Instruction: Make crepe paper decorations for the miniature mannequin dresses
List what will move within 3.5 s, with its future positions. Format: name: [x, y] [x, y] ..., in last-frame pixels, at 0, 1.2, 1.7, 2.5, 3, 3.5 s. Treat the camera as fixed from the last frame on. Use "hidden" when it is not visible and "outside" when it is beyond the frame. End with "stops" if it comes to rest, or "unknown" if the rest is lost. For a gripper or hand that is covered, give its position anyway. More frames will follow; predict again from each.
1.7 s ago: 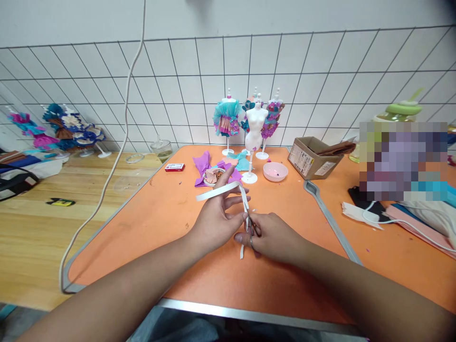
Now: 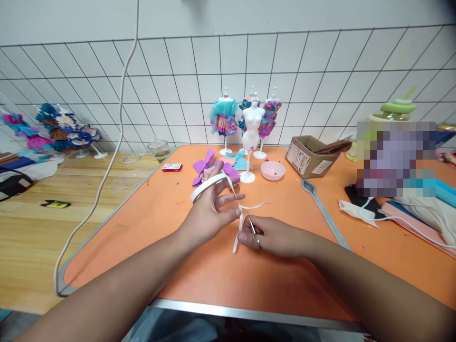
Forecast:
small metal scissors: [254, 231] [246, 221] [245, 221] [246, 222] [246, 223] [249, 228]

